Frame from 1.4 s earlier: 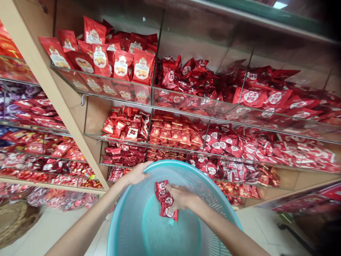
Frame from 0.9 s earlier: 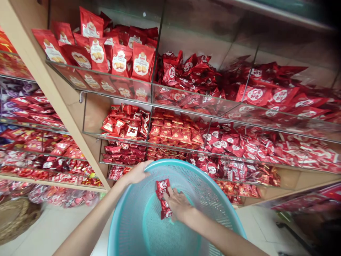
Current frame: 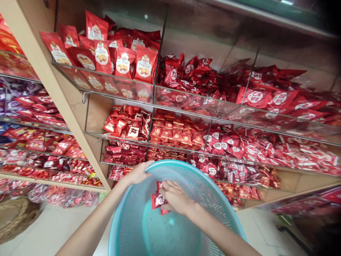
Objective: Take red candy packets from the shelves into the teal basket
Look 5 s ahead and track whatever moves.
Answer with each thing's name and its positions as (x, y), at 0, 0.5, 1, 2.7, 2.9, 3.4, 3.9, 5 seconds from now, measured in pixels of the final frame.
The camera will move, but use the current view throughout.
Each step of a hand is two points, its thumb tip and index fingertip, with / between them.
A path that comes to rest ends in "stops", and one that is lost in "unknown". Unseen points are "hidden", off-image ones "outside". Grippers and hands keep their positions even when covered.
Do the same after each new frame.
teal plastic basket: (175, 215) (167, 192) (175, 177) (176, 173) stops
bunch of red candy packets: (160, 200) (166, 198) (162, 184) hidden hidden hidden hidden hidden
left hand: (150, 175)/(158, 164) (148, 176)/(156, 163) (147, 177)/(153, 163) (146, 177)/(151, 163) stops
right hand: (162, 210)/(161, 197) (164, 178)/(161, 162) (191, 88)/(178, 76) (169, 89)/(169, 77) (165, 89)/(167, 85) (169, 64)/(173, 71) (164, 75)/(170, 77) (168, 82)/(179, 71)

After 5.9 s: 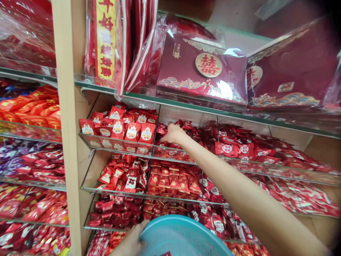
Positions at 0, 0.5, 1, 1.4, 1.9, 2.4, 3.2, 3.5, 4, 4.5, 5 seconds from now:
teal plastic basket: (178, 239) outside outside outside outside outside outside outside outside outside outside
bunch of red candy packets: (166, 254) outside outside outside outside outside outside outside outside stops
bunch of red candy packets: (164, 132) (176, 126) (213, 180) (179, 242) outside outside outside outside outside outside outside
left hand: (142, 245)/(149, 221) (145, 244)/(153, 222) (148, 242)/(155, 222) stops
right hand: (161, 141)/(167, 130) (170, 133)/(175, 131) (199, 192)/(197, 185) outside/(177, 244) outside/(166, 246) outside outside outside outside unknown

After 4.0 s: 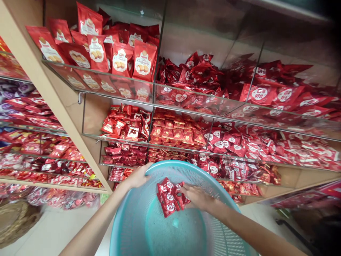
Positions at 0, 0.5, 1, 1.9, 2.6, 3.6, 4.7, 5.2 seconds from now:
teal plastic basket: (177, 215) (178, 216) (177, 214) (175, 199) (177, 179) (177, 174) stops
bunch of red candy packets: (168, 203) (168, 203) (168, 203) (168, 203) (165, 187) (167, 182) hidden hidden
bunch of red candy packets: (181, 195) (178, 195) (176, 194) (184, 194) (181, 188) hidden hidden hidden
left hand: (151, 177)/(155, 165) (151, 177)/(155, 164) (150, 177)/(156, 165) (149, 177)/(155, 164) (146, 178)/(152, 165) (146, 179)/(150, 164) stops

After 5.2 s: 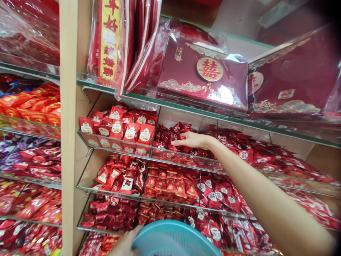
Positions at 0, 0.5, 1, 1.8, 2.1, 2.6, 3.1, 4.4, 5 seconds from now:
teal plastic basket: (174, 241) (174, 241) (174, 241) (174, 241) (175, 242) (175, 242) (175, 246) outside outside
left hand: (134, 252)/(140, 226) (134, 251)/(141, 225) (134, 251)/(141, 226) (134, 252)/(141, 226) (133, 252)/(141, 226) (133, 252)/(142, 226) (134, 251)/(141, 225) (141, 249)/(148, 230) (140, 249)/(147, 228)

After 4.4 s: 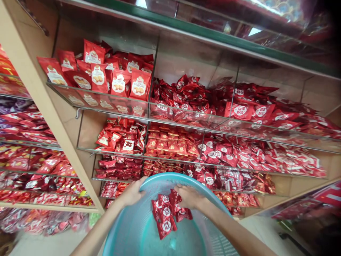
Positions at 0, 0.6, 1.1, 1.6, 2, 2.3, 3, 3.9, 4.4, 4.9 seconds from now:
teal plastic basket: (170, 220) (172, 225) (171, 226) (173, 228) (173, 229) (173, 229) (172, 217) (174, 192) stops
bunch of red candy packets: (164, 219) (163, 219) (163, 219) (164, 219) (164, 219) (164, 219) (163, 220) (159, 200) stops
red candy packet: (175, 197) (168, 202) (175, 198) (176, 198) (175, 197) (175, 197) hidden (175, 197) stops
right hand: (181, 205)/(176, 194) (169, 218)/(165, 203) (176, 209)/(175, 193) (194, 235)/(179, 212) (187, 237)/(178, 208) (188, 213)/(183, 201) (166, 204)/(160, 191) (167, 94)/(176, 90) (166, 105)/(173, 96) (159, 97)/(163, 80)

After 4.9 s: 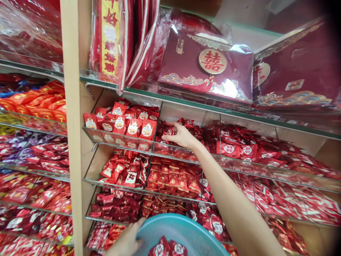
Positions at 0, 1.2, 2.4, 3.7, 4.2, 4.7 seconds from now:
teal plastic basket: (176, 238) (176, 236) (177, 238) outside outside outside
bunch of red candy packets: (160, 250) (160, 247) (160, 250) outside stops
red candy packet: hidden hidden (180, 137) (177, 238) (178, 233) outside
left hand: (138, 243)/(145, 219) (137, 242)/(144, 218) (138, 242)/(145, 218) (143, 239)/(150, 221) stops
right hand: (164, 137)/(167, 124) (163, 138)/(164, 127) (180, 147)/(183, 135) (182, 249)/(177, 231) (181, 244)/(182, 231) outside

